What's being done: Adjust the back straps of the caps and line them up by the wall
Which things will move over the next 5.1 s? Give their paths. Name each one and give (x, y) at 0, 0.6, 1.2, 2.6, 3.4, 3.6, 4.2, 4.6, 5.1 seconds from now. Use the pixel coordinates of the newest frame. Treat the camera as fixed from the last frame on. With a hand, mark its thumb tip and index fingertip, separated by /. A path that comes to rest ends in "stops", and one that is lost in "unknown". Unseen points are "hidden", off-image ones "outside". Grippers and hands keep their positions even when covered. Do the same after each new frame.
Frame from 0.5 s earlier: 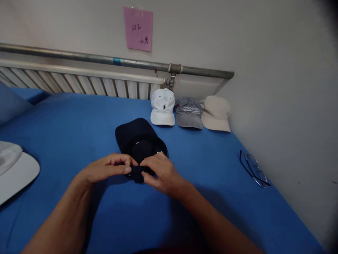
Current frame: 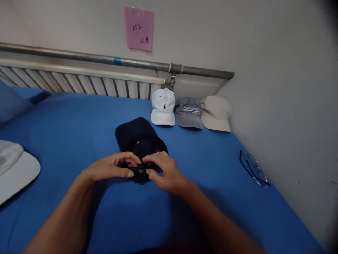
dark navy baseball cap: (142, 147) (141, 150) (141, 152) (139, 153) stops
left hand: (134, 174)/(141, 165) (132, 180)/(140, 174) (130, 163)/(127, 163) (138, 172)/(139, 173) (131, 169)/(139, 166) (135, 175)/(144, 171) (141, 174)/(144, 173) (140, 178)/(143, 177) (140, 165)/(145, 171)
right hand: (149, 170)/(142, 164) (162, 166)/(150, 164) (161, 159)/(154, 157) (141, 172)/(144, 178) (150, 165)/(152, 172) (155, 163)/(155, 168) (152, 168)/(146, 159) (147, 175)/(142, 173) (146, 175)/(147, 176)

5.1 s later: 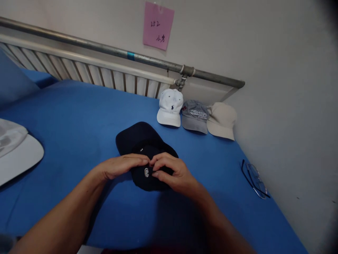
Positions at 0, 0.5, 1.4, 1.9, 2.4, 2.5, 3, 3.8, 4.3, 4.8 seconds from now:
left hand: (146, 162)/(150, 168) (146, 163)/(152, 171) (145, 164)/(152, 163) (147, 165)/(151, 157) stops

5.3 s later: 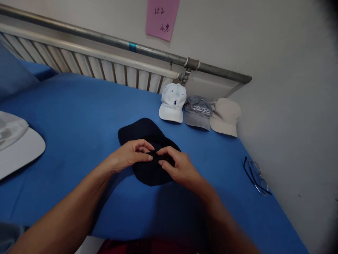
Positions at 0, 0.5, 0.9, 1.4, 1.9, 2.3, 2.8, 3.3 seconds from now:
dark navy baseball cap: (150, 147) (149, 148) (151, 148) (151, 148) (151, 149) (154, 150) (152, 153) (151, 154)
left hand: (153, 158)/(153, 150) (154, 161)/(155, 153) (153, 160)/(154, 153) (153, 162)/(158, 159) (155, 164)/(155, 167) (150, 161)/(148, 164) (142, 164)/(144, 165) (142, 164)/(144, 165)
right hand: (161, 161)/(157, 156) (157, 162)/(156, 160) (167, 153)/(166, 148) (166, 162)/(161, 161) (167, 163)/(163, 160) (177, 153)/(174, 151) (174, 162)/(175, 166) (165, 168)/(165, 170)

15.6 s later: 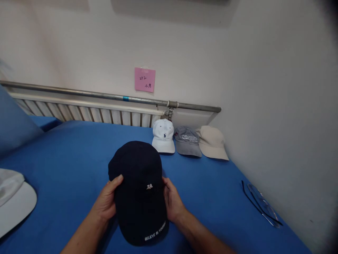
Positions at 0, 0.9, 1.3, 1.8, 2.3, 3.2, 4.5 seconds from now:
dark navy baseball cap: (139, 191) (135, 193) (135, 193) (135, 196) (136, 197) stops

